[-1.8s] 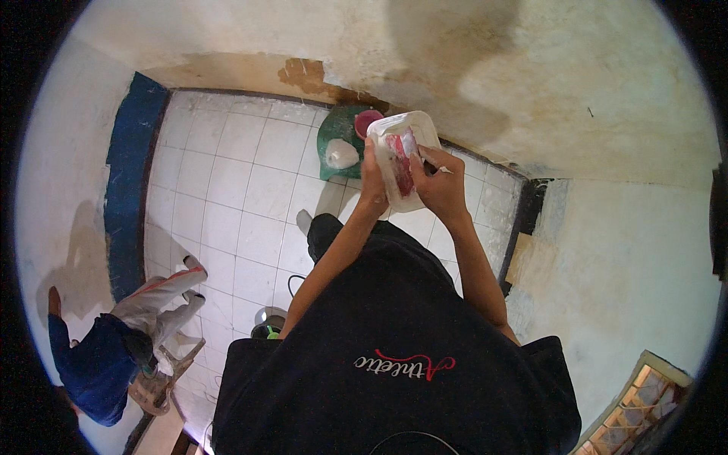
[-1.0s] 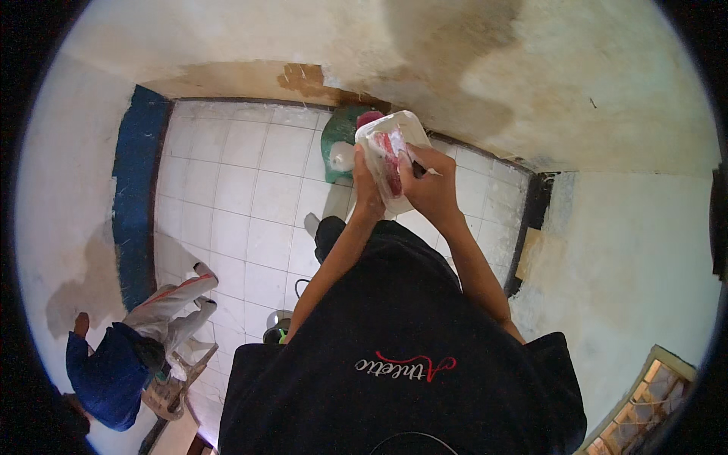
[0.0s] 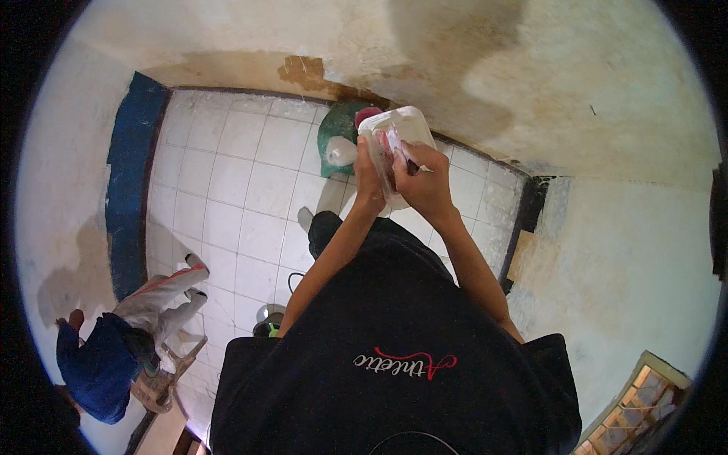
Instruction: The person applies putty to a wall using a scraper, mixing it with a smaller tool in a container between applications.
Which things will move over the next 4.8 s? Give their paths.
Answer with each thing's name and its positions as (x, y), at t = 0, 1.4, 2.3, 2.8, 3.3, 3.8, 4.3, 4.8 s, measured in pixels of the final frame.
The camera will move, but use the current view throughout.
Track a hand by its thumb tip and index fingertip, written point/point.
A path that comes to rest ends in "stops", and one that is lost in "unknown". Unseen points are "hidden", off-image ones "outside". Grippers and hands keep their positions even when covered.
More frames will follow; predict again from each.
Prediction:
red plastic putty scraper: (390, 154) (400, 155) (393, 164) (416, 164) (410, 172) (414, 164) (410, 157) (396, 156)
right hand: (401, 156)/(400, 147) (414, 150)/(416, 144) (405, 166)/(405, 159) (424, 161)/(421, 152) (425, 172)/(423, 167) (428, 168)/(429, 160) (421, 159)/(421, 151) (408, 156)/(406, 147)

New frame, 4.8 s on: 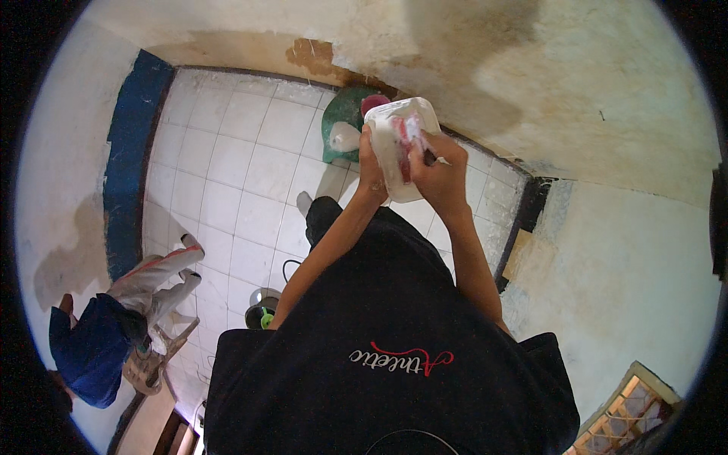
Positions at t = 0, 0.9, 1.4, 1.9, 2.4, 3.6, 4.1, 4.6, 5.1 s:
white plastic putty tub: (403, 148) (405, 148) (399, 148) (384, 146) (396, 170) (383, 174) (393, 170) (402, 170) (394, 169)
red plastic putty scraper: (405, 143) (409, 145) (397, 145) (380, 141) (394, 165) (376, 169) (408, 184) (380, 168) (375, 168)
left hand: (369, 125)/(399, 112) (364, 123)/(401, 113) (365, 123)/(399, 113) (355, 111)/(394, 112) (375, 127)/(409, 138) (361, 134)/(396, 146) (363, 135)/(400, 141) (360, 140)/(395, 142) (358, 136)/(392, 139)
right hand: (417, 144)/(416, 134) (417, 144)/(414, 135) (408, 143)/(410, 137) (396, 139)/(398, 133) (406, 171)/(412, 161) (388, 179)/(393, 170) (424, 198)/(433, 188) (384, 184)/(392, 170) (387, 186)/(392, 176)

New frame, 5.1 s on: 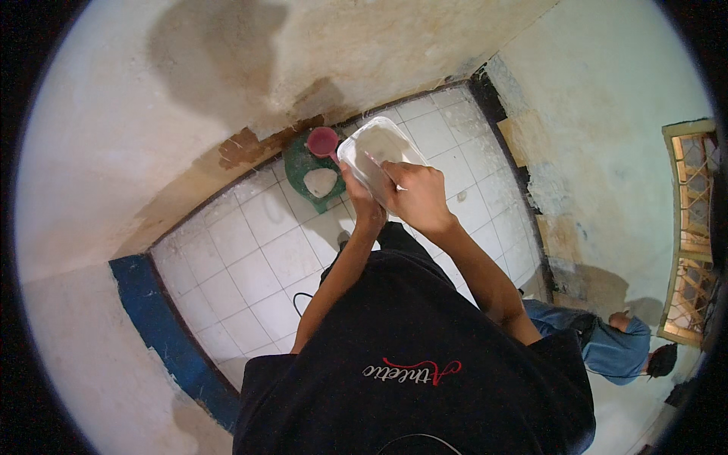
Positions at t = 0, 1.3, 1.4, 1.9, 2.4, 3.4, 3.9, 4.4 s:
white plastic putty tub: (382, 164) (391, 175) (391, 174) (382, 168) (364, 165) (361, 165) (359, 164) (353, 160)
red plastic putty scraper: (373, 173) (412, 161) (414, 162) (415, 166) (419, 171) (383, 141) (374, 152) (379, 162)
left hand: (340, 165)/(361, 147) (345, 151)/(381, 143) (344, 146)/(379, 141) (341, 134)/(373, 135) (324, 132)/(355, 133) unknown
right hand: (392, 176)/(389, 167) (425, 136)/(436, 141) (425, 136)/(437, 141) (425, 139)/(431, 142) (425, 145)/(428, 147) (419, 166)/(414, 158) (414, 187)/(397, 169) (423, 193)/(398, 175)

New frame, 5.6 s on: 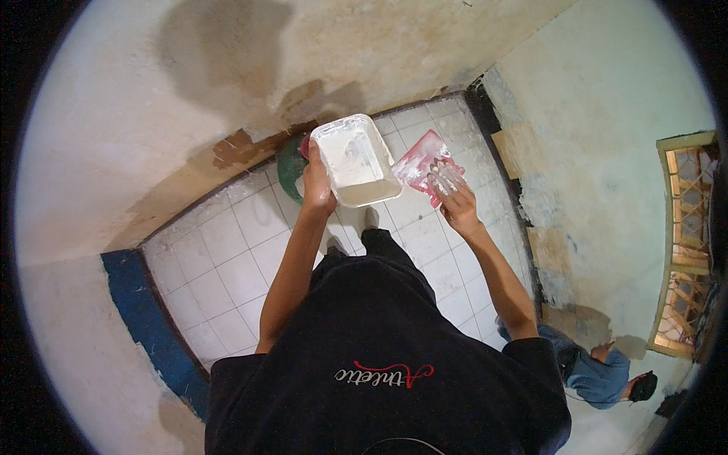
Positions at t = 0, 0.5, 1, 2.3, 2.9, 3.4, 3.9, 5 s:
white plastic putty tub: (355, 160) (356, 163) (357, 169) (367, 176) (368, 180) (366, 181) (364, 175) (352, 164)
red plastic putty scraper: (428, 166) (466, 150) (437, 156) (384, 84) (376, 96) (389, 116) (400, 139) (389, 210)
left hand: (311, 143)/(337, 140) (307, 151)/(337, 141) (306, 153)/(340, 138) (308, 162)/(347, 142) (308, 153)/(351, 133) (311, 157)/(348, 140) (316, 163)/(344, 142) (295, 161)/(328, 132)
right hand: (444, 203)/(432, 182) (484, 172)/(483, 157) (467, 152)/(460, 140) (425, 93)/(424, 71) (423, 101)/(407, 78) (428, 119)/(426, 106) (436, 134)/(432, 121) (441, 214)/(421, 204)

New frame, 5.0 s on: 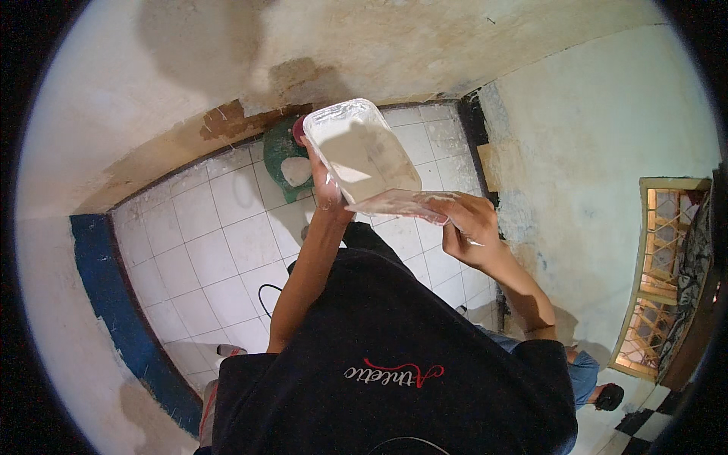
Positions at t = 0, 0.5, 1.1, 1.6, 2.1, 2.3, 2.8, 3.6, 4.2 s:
white plastic putty tub: (361, 155) (363, 159) (366, 172) (372, 176) (374, 179) (372, 177) (366, 171) (368, 176) (381, 180)
red plastic putty scraper: (399, 205) (412, 229) (441, 127) (384, 115) (393, 139) (398, 154) (411, 171) (400, 165) (414, 171)
left hand: (305, 143)/(341, 119) (308, 148)/(345, 124) (311, 146)/(352, 127) (319, 141)/(363, 134) (325, 146)/(368, 142) (326, 147)/(367, 143) (320, 154)/(347, 138) (316, 161)/(355, 143) (328, 155)/(373, 147)
right hand: (446, 215)/(432, 203) (460, 241)/(447, 228) (470, 151)/(471, 136) (426, 128)/(417, 108) (429, 147)/(425, 134) (430, 162)/(432, 150) (433, 181)/(441, 176) (430, 183)/(430, 173) (443, 177)/(434, 170)

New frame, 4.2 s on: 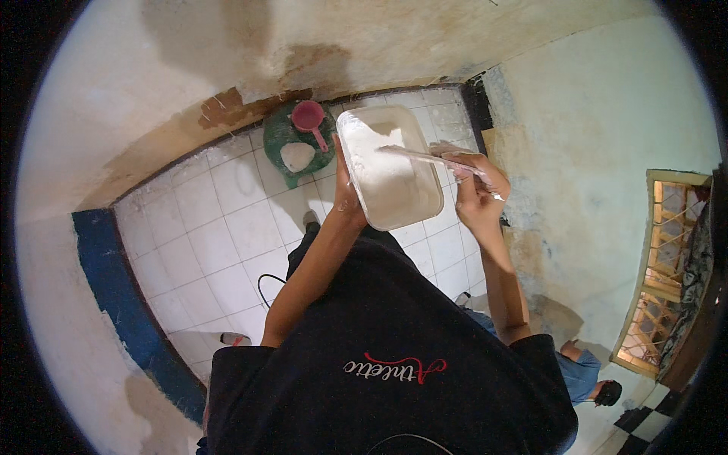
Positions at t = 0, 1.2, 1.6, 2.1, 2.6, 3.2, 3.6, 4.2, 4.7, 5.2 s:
white plastic putty tub: (389, 167) (384, 175) (384, 174) (368, 161) (374, 144) (361, 139) (374, 142) (395, 134) (430, 117) (475, 110)
red plastic putty scraper: (427, 159) (423, 119) (411, 132) (432, 145) (400, 127) (378, 126) (369, 135) (404, 128) (471, 96) (508, 92)
left hand: (332, 141)/(380, 132) (325, 137)/(373, 129) (321, 139)/(376, 125) (309, 167)/(340, 130) (310, 162)/(346, 112) (314, 146)/(344, 117) (335, 144)/(361, 121) (364, 129)/(390, 117) (409, 109)/(426, 102) (457, 96)/(467, 93)
right hand: (459, 166)/(449, 158) (459, 128)/(460, 116) (447, 155)/(453, 142) (447, 179)/(448, 158) (412, 155)/(410, 127) (386, 156)/(380, 125) (369, 170)/(372, 137) (397, 154)/(404, 124) (467, 122)/(473, 100) (512, 110)/(513, 92)

